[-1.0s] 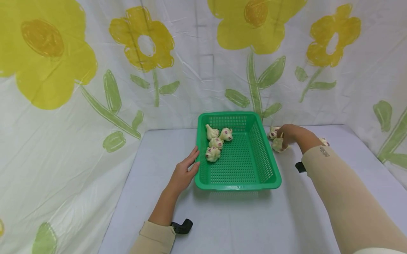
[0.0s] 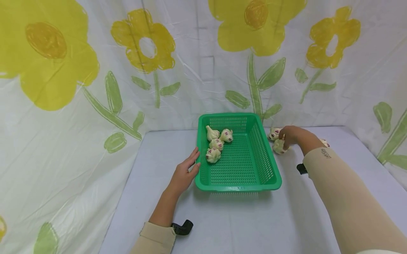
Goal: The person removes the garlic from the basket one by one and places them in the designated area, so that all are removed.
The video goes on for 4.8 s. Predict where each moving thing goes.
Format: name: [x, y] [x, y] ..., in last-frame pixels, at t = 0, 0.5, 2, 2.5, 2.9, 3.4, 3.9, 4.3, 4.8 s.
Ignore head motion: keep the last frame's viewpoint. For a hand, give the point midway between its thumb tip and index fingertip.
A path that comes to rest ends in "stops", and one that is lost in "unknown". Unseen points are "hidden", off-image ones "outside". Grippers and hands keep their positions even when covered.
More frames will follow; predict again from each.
right hand: [279, 145] [279, 144] [260, 128] [240, 131] [223, 141] [212, 149] [210, 155] [210, 159] [211, 155]

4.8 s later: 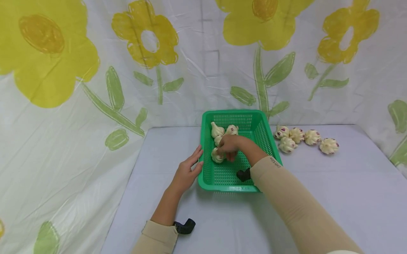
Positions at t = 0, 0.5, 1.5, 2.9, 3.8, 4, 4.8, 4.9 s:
white garlic bulb: [218, 155] [218, 157] [223, 157] [220, 152] [222, 134] [222, 130] [245, 116] [250, 117]
right hand: [215, 153] [214, 155] [216, 159] [213, 154] [215, 135] [215, 130] [238, 116] [243, 117]

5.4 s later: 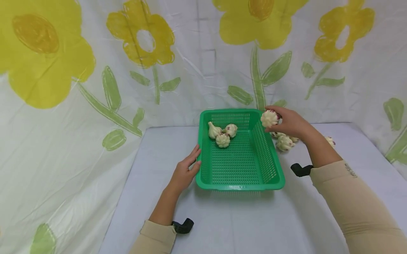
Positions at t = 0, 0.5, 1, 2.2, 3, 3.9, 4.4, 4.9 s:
white garlic bulb: [270, 119] [289, 128] [297, 139] [300, 149] stops
right hand: [263, 118] [284, 128] [293, 138] [297, 148] [297, 147] [296, 147] [296, 146] [294, 142]

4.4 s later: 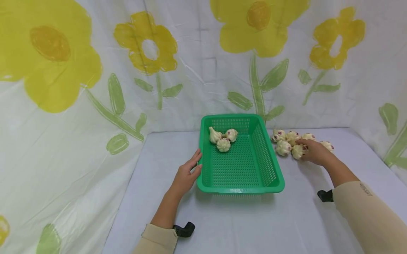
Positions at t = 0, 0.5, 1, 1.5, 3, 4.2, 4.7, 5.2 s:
right hand: [295, 150] [293, 146] [277, 136] [251, 130] [218, 146] [216, 151] stops

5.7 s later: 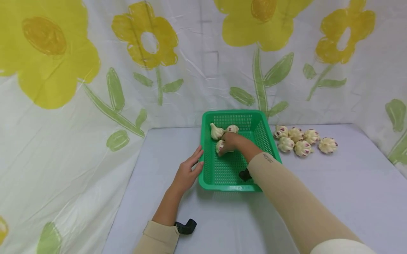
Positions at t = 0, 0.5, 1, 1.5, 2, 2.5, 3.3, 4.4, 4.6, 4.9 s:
white garlic bulb: [221, 147] [222, 148] [224, 135] [235, 127] [253, 116] [283, 112] [311, 134] [316, 148] [315, 149] [318, 152]
right hand: [218, 149] [218, 149] [220, 135] [230, 126] [249, 113] [279, 109] [305, 131] [312, 148] stops

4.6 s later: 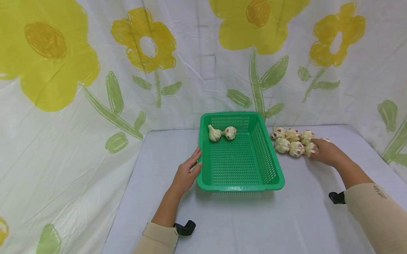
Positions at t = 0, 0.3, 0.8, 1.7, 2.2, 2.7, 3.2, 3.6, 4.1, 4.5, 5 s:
right hand: [308, 149] [308, 150] [308, 152] [308, 152] [307, 150] [295, 144] [276, 133] [257, 127] [232, 119] [227, 118] [226, 125]

